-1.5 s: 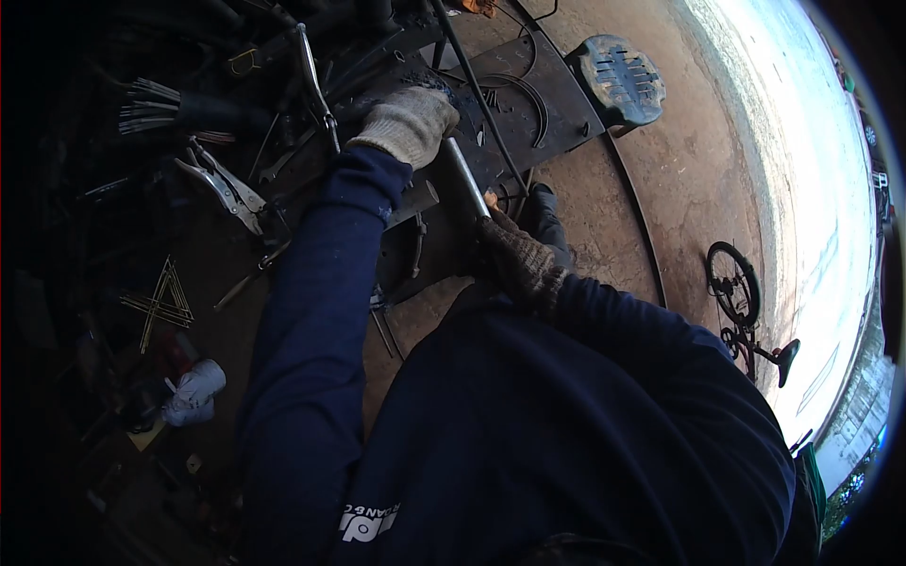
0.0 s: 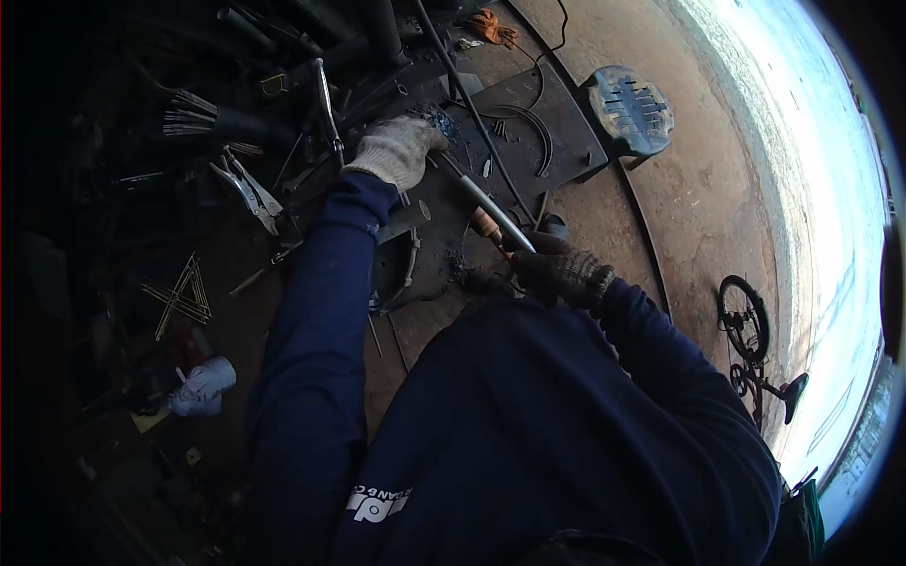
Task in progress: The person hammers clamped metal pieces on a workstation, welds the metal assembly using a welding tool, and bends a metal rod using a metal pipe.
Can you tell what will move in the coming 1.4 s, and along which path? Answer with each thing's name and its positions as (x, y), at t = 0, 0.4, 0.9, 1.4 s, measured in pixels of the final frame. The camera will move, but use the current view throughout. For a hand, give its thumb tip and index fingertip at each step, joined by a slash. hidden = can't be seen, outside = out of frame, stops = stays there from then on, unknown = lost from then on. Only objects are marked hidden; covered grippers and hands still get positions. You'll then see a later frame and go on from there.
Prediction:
short silver metal pipe: (498, 216) (588, 154) (537, 119) (524, 119)
curved thin metal rod: (449, 161) (462, 136) (472, 134) (471, 153)
left hand: (417, 155)/(435, 147) (483, 161)/(456, 158) (482, 171)/(477, 159) (509, 214)/(493, 215)
right hand: (518, 259)/(511, 251) (602, 185)/(598, 182) (563, 135)/(555, 117) (556, 115)/(558, 95)

